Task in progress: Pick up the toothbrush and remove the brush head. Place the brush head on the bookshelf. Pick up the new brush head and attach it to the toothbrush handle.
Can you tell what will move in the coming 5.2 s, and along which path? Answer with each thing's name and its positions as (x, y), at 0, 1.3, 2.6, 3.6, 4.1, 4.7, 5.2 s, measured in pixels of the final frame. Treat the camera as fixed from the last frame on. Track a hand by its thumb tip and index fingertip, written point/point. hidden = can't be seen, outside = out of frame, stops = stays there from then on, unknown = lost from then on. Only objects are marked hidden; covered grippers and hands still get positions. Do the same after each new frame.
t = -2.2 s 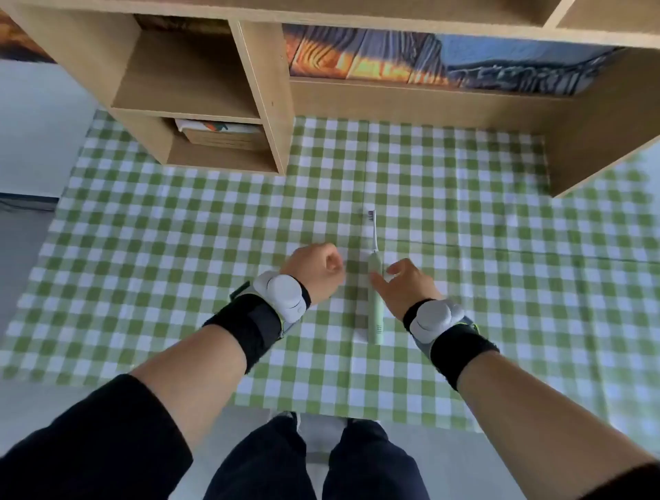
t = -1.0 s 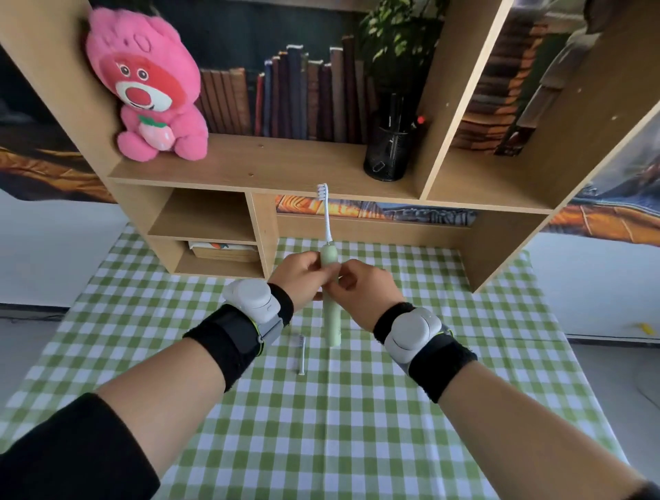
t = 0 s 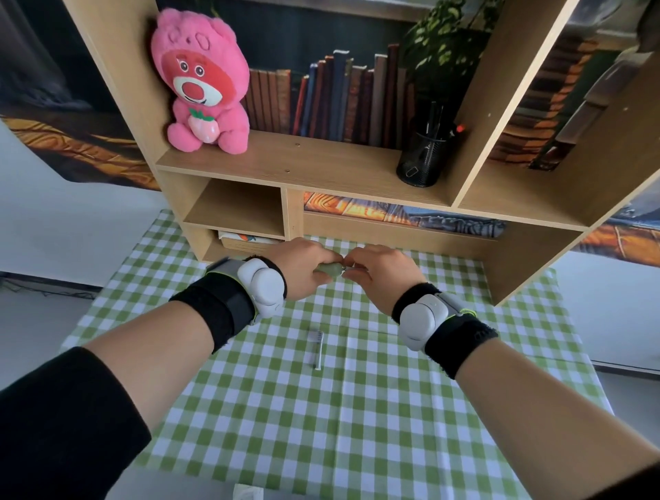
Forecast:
green electric toothbrush handle: (326, 269) (352, 220) (393, 208) (267, 333) (238, 355) (323, 305) (360, 290)
white brush head: hidden hidden (480, 183) (490, 192) stops
brush head with clear cap: (319, 349) (319, 349) (319, 349) (319, 349) (319, 341) (384, 252) (439, 227)
left hand: (332, 273)/(346, 265) (361, 225)/(362, 214) (412, 174)/(402, 171) (284, 308)/(282, 305) (258, 330)/(255, 324) (348, 289)/(347, 280) (396, 270)/(399, 262)
right hand: (346, 268)/(345, 267) (407, 239)/(406, 238) (488, 177)/(487, 188) (331, 330)/(332, 342) (320, 348)/(323, 360) (379, 259)/(380, 266) (427, 233)/(426, 240)

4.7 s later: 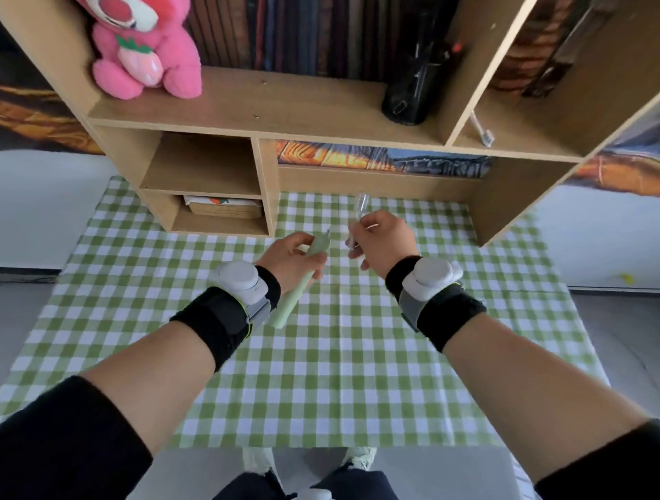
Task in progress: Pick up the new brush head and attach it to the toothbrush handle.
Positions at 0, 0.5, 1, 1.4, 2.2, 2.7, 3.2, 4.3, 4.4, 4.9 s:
green electric toothbrush handle: (300, 280) (337, 261) (354, 231) (339, 236) (333, 235) (301, 229) (300, 240) (303, 253) (304, 252) (306, 263)
brush head with clear cap: (358, 219) (412, 186) (406, 191) (395, 201) (386, 204) (363, 217) (353, 237) (348, 250) (346, 249) (343, 257)
left hand: (324, 261)/(323, 252) (373, 236)/(375, 227) (366, 236)/(363, 236) (354, 241)/(346, 244) (344, 246)/(339, 236) (313, 239)/(315, 221) (296, 249)/(303, 236) (302, 262)/(307, 248) (304, 263)/(309, 245) (306, 272)/(311, 256)
right hand: (353, 226)/(355, 233) (400, 193)/(400, 201) (391, 199)/(392, 204) (378, 205)/(386, 214) (364, 214)/(364, 220) (361, 218)/(371, 203) (352, 237)/(351, 237) (349, 249)/(344, 252) (349, 248)/(345, 251) (349, 253)/(343, 256)

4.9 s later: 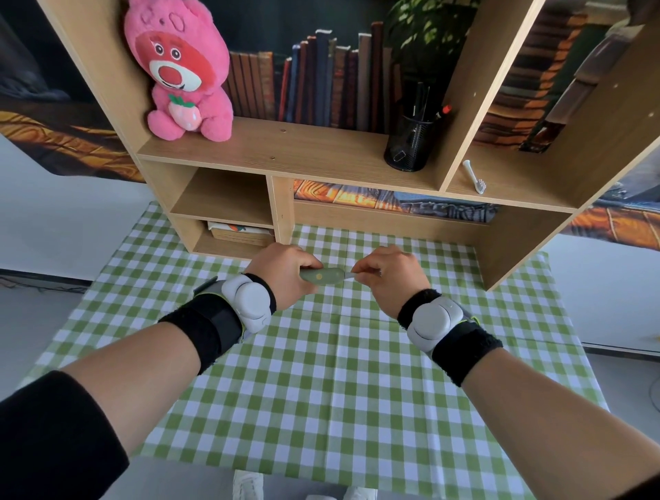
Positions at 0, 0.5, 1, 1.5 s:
green electric toothbrush handle: (317, 276) (324, 254) (342, 273) (350, 269)
brush head with clear cap: (353, 274) (365, 224) (356, 193) (354, 215)
left hand: (315, 285)/(322, 270) (328, 270)/(322, 253) (368, 256)/(343, 247) (354, 276)/(350, 261)
right hand: (359, 270)/(353, 273) (375, 241)/(397, 213) (334, 283)/(347, 273) (342, 275)/(349, 264)

